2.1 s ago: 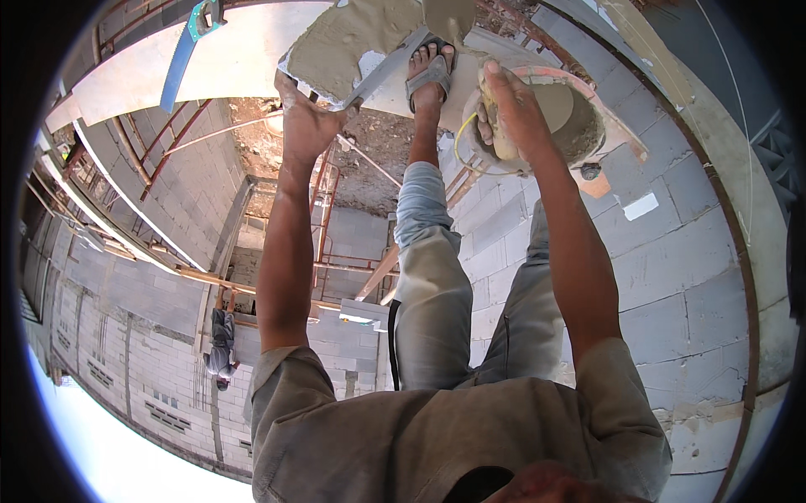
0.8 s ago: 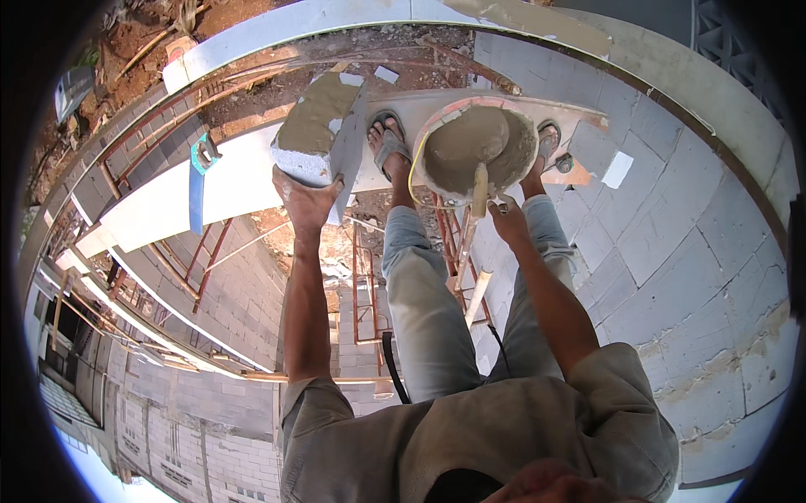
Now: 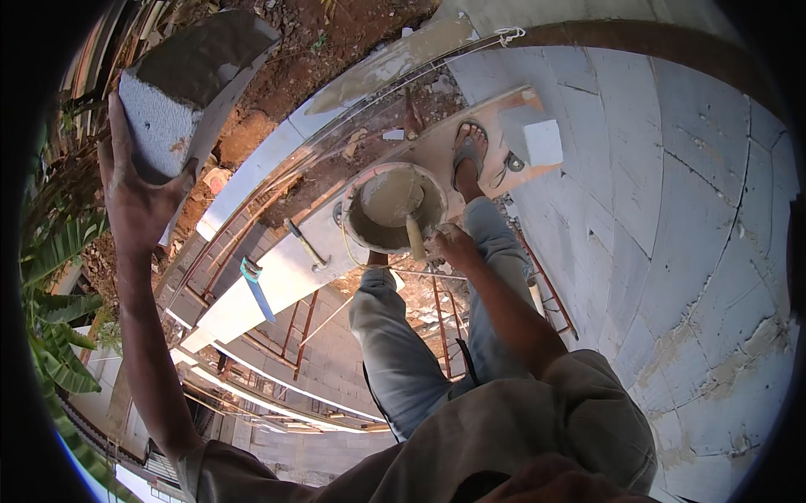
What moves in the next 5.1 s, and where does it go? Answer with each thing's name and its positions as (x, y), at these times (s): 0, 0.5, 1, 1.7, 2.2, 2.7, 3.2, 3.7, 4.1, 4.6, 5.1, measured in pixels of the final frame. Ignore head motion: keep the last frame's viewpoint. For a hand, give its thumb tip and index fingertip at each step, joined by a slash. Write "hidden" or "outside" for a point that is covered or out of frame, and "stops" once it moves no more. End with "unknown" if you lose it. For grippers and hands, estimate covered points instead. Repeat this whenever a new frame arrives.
large white concrete block with mortar: (195, 94) (394, 45) (420, 35) (428, 41) (431, 41) (439, 42) stops
pink mortar bucket with yellow handle: (394, 209) (394, 209) (394, 209) (394, 209) (394, 209) (394, 209) (394, 209) (394, 209) (387, 212) (325, 278) (258, 316)
left hand: (183, 158)/(119, 88) (417, 49)/outside (446, 50)/outside (453, 50)/(452, 3) (453, 49)/(453, 5) (371, 63)/(355, 59) (366, 60)/(346, 56) (188, 212)/(201, 216) (345, 244)/(360, 252) (316, 328)/(335, 338) (266, 334)/(281, 335)
right hand: (434, 234)/(441, 228) (433, 221)/(438, 216) (434, 222)/(441, 215) (434, 222)/(440, 214) (435, 221)/(441, 213) (434, 219)/(441, 211) (428, 224)/(436, 216) (427, 223)/(434, 215) (434, 185)/(458, 170) (371, 212)/(389, 205) (324, 249)/(317, 238)

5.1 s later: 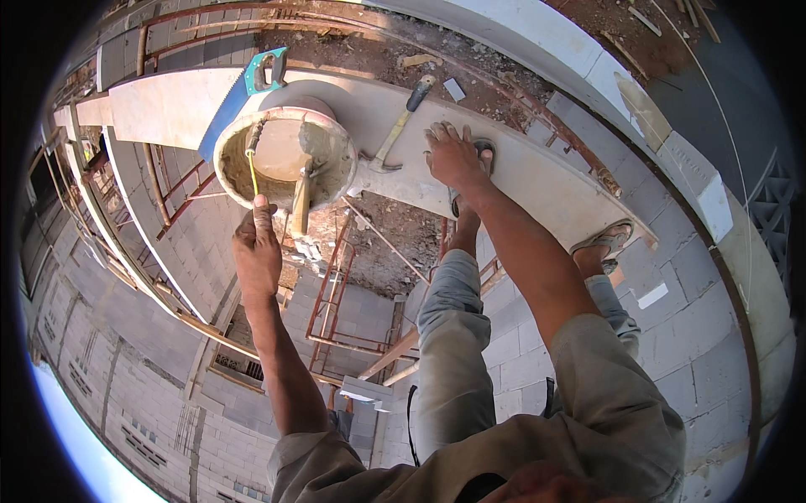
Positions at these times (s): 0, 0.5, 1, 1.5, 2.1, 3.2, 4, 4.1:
large white concrete block with mortar: (696, 185) (696, 185) (696, 185) (691, 174) (694, 166) (693, 180) stops
pink mortar bucket with yellow handle: (285, 156) (280, 140) (431, 166) hidden hidden hidden hidden hidden
claw hammer with yellow and black handle: (399, 126) (430, 163) (621, 218) (645, 215) (657, 201) (636, 186) (652, 169) (654, 171)
left hand: (259, 199)/(269, 214) (241, 176)/(223, 184) (597, 207)/(601, 184) (639, 143)/(668, 134) (642, 137)/(675, 121) (643, 145)/(667, 126) (646, 149)/(658, 131) (645, 149)/(658, 131)
right hand: (428, 156)/(429, 133) (448, 173)/(451, 164) (603, 236)/(607, 231) (643, 209)/(635, 199) (659, 202)/(658, 190) (618, 189)/(621, 187) (638, 173)/(637, 167) (637, 173)/(637, 167)

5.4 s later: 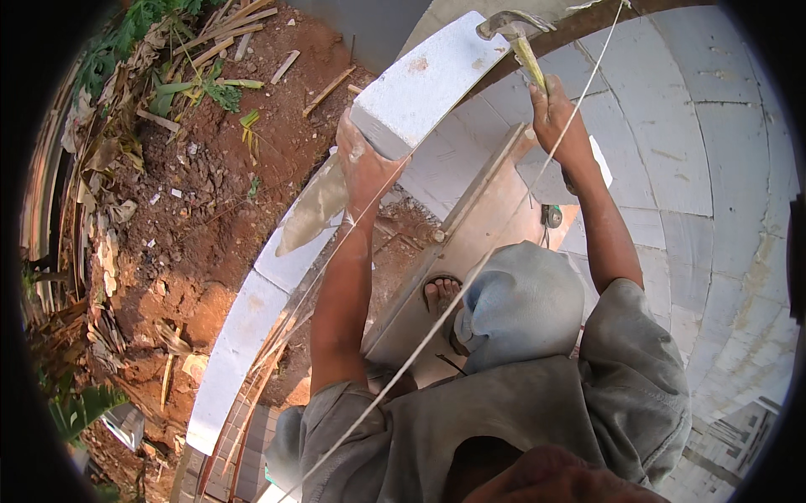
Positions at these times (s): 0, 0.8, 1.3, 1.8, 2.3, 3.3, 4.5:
large white concrete block with mortar: (428, 83) (431, 84) (397, 102) (394, 103) (412, 90) (417, 106) (413, 106)
claw hammer with yellow and black handle: (534, 70) (534, 81) (544, 139) (512, 91) (460, 111) (417, 227) (380, 199)
left hand: (412, 148)/(350, 109) (415, 147)/(342, 109) (386, 169)/(329, 120) (387, 167)/(342, 121) (383, 163)/(342, 123) (346, 168)/(353, 131) (353, 168)/(367, 129)
right hand: (535, 88)/(539, 88) (524, 85)/(531, 91) (538, 136)/(537, 146) (504, 81)/(505, 80) (468, 133)/(480, 128) (433, 241)/(432, 221) (383, 223)/(380, 205)

